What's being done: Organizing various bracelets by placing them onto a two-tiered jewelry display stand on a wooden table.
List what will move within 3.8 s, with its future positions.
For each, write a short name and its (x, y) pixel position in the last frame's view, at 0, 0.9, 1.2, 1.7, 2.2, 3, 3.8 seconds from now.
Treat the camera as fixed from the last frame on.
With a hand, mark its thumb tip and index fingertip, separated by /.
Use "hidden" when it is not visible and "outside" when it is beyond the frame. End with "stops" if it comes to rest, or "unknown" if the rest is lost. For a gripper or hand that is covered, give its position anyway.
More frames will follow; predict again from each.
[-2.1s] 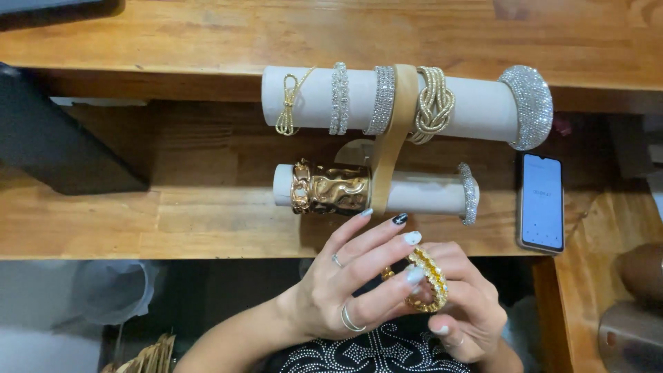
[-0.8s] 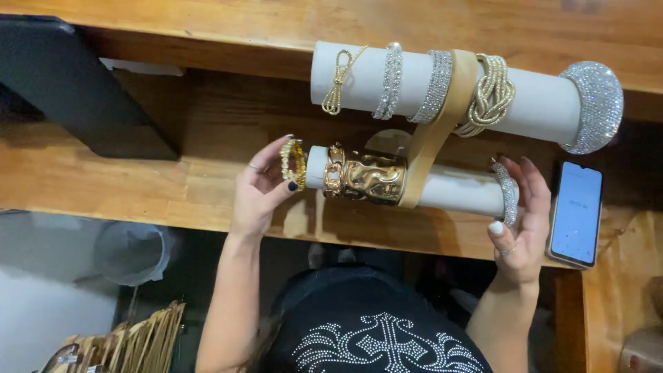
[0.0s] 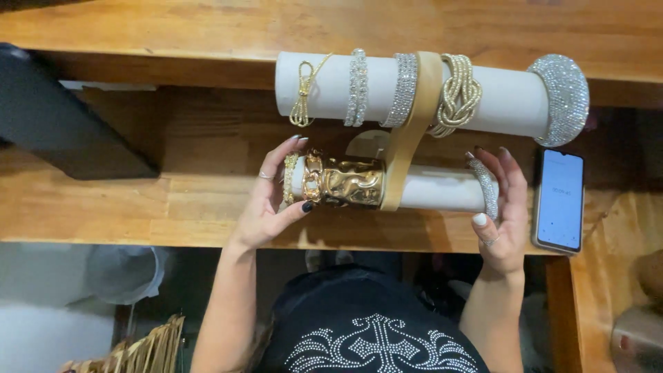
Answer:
thin gold bow bangle: (304, 93) (304, 93) (304, 93) (296, 94) (295, 98) (229, 178) (267, 187)
wide domed rhinestone cuff: (562, 99) (562, 99) (562, 99) (650, 117) (590, 148) (503, 193) (503, 193)
narrow rounded rhinestone bangle: (486, 189) (486, 189) (486, 189) (486, 189) (486, 189) (486, 189) (507, 180)
left hand: (314, 205)/(296, 138) (236, 186)/(194, 113) (323, 134)/(279, 33) (321, 120)/(306, 45) (312, 131)/(311, 58) (246, 189)/(213, 166) (295, 222)/(242, 152)
right hand: (475, 220)/(507, 151) (571, 200)/(634, 147) (538, 172)/(618, 30) (660, 117)/outside (476, 198)/(470, 167) (533, 187)/(547, 166) (519, 180)/(517, 144)

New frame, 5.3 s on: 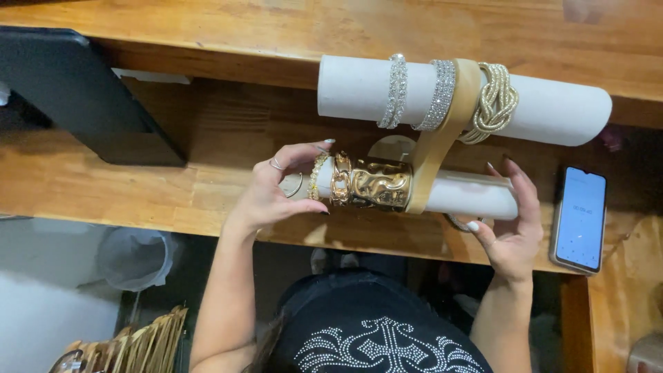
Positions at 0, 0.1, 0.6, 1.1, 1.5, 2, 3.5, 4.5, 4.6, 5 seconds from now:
gold beaded crystal bracelet: (317, 177) (315, 178) (281, 186) (305, 190) (306, 199) stops
gold rope knot bracelet: (494, 103) (494, 103) (494, 103) (494, 103) (494, 103) (574, 114) hidden (484, 177) stops
two-row crystal bracelet: (396, 91) (396, 91) (396, 91) (396, 91) (396, 91) (394, 98) (369, 99) (284, 172) (287, 176) (284, 185)
left hand: (326, 211)/(320, 153) (325, 210)/(325, 150) (297, 202)/(285, 156) (313, 213)/(299, 156) (374, 164)/(340, 70) (390, 136)/(410, 58) (360, 128)/(379, 58) (293, 190)/(274, 153) (293, 192)/(277, 159) (335, 225)/(306, 148)
right hand: (477, 227)/(515, 175) (480, 223)/(513, 179) (478, 224)/(510, 180) (495, 227)/(552, 177) (459, 163)/(518, 61) (532, 148)/(572, 82) (520, 131)/(540, 83) (541, 195)/(565, 162) (519, 210)/(533, 185) (446, 222)/(468, 181)

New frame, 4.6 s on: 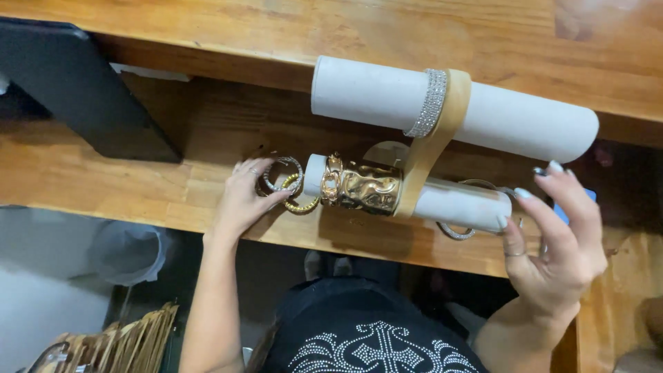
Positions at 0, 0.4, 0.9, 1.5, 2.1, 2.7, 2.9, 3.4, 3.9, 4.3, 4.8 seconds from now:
flat multi-row rhinestone band: (431, 104) (431, 104) (431, 104) (431, 104) (431, 104) (431, 104) (431, 104) (431, 104) (431, 104) (431, 104) (376, 100)
gold chain-link bracelet: (331, 179) (331, 179) (329, 178) (287, 169) (281, 178) (260, 169) stops
wide hammered gold cuff: (371, 189) (371, 189) (371, 189) (371, 189) (371, 189) (371, 189) (371, 189) (312, 173) (193, 176) (214, 178) (214, 178)
left hand: (289, 191)/(275, 158) (329, 226)/(303, 147) (330, 201)/(336, 165) (289, 186)/(285, 149) (294, 193)/(269, 159) (293, 193)/(268, 146) (344, 223)/(316, 177) (320, 192)/(316, 161) (213, 184)/(151, 160) (237, 192)/(160, 169) (456, 106)/(482, 78)
right hand: (509, 218)/(524, 193) (439, 227)/(462, 188) (447, 219)/(458, 192) (452, 219)/(458, 190) (442, 223)/(459, 192) (447, 224)/(466, 196) (451, 225)/(470, 196) (458, 220)/(469, 198) (461, 224)/(472, 200) (454, 228)/(474, 199) (508, 148)/(528, 91)

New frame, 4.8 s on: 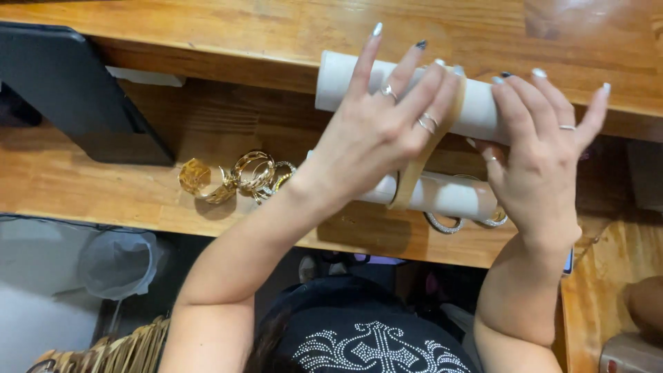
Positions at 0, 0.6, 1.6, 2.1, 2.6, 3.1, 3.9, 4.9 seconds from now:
flat multi-row rhinestone band: (362, 98) (306, 96) (391, 233) (412, 242) (515, 200) (475, 191) (422, 197) (422, 197)
left hand: (431, 102)/(452, 75) (320, 118)/(303, 65) (403, 248)/(392, 213) (416, 271)/(418, 238) (331, 213)/(315, 157) (325, 204)/(318, 163) (325, 207)/(306, 157) (298, 196)/(286, 186)
right hand: (483, 142)/(497, 88) (472, 121)/(480, 84) (412, 256)/(411, 229) (417, 278)/(426, 240) (508, 219)/(530, 188) (474, 208)/(474, 168) (516, 227)/(492, 197) (494, 224)/(517, 214)

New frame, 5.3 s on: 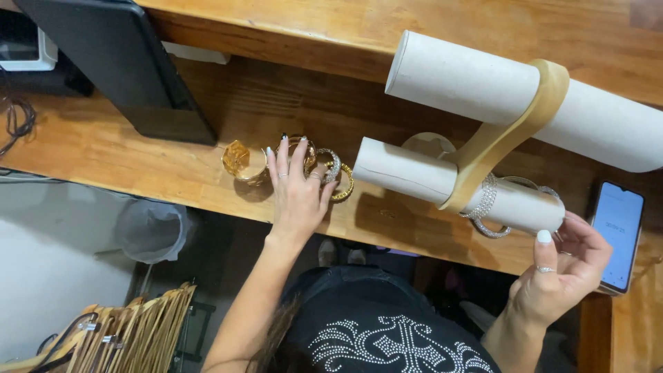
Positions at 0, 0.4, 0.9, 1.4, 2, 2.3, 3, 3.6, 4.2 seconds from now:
gold chain-link bracelet: (296, 153) (298, 153) (306, 107) (370, 79) (373, 81) (366, 84) (388, 78) (450, 86) (478, 92)
left hand: (333, 180)/(321, 170) (315, 162)/(303, 160) (295, 121)/(293, 106) (364, 85)/(361, 68) (369, 94)/(367, 63) (393, 134)/(364, 70) (396, 120)/(401, 37) (482, 136)/(451, 47) (467, 157)/(444, 40)
right hand: (546, 236)/(577, 225) (545, 234)/(578, 226) (585, 227)/(630, 221) (466, 135)/(503, 56) (475, 132)/(489, 86) (475, 133)/(481, 85) (468, 119)/(478, 69) (465, 121)/(490, 65) (473, 139)/(505, 55)

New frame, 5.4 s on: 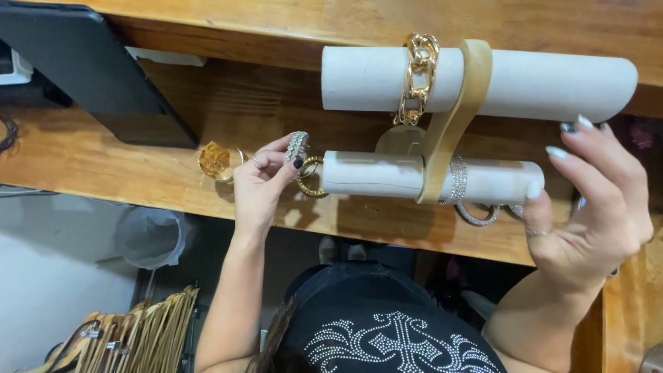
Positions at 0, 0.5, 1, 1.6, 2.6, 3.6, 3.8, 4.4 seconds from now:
gold rope knot bracelet: hidden hidden hidden hidden (540, 212) (643, 68) (612, 92) (558, 105)
two-row crystal bracelet: (296, 149) (319, 178) (330, 168) (339, 172) (398, 174) stops
left hand: (297, 165)/(296, 162) (318, 189)/(315, 184) (334, 198)/(326, 156) (332, 200)/(340, 151) (339, 198)/(317, 142) (344, 191)/(339, 139) stops
right hand: (537, 187)/(557, 155) (503, 195)/(542, 149) (498, 196)/(517, 160) (491, 200)/(510, 162) (503, 218)/(509, 217) (653, 79)/(657, 73) (606, 114)/(633, 72) (594, 103)/(591, 55)

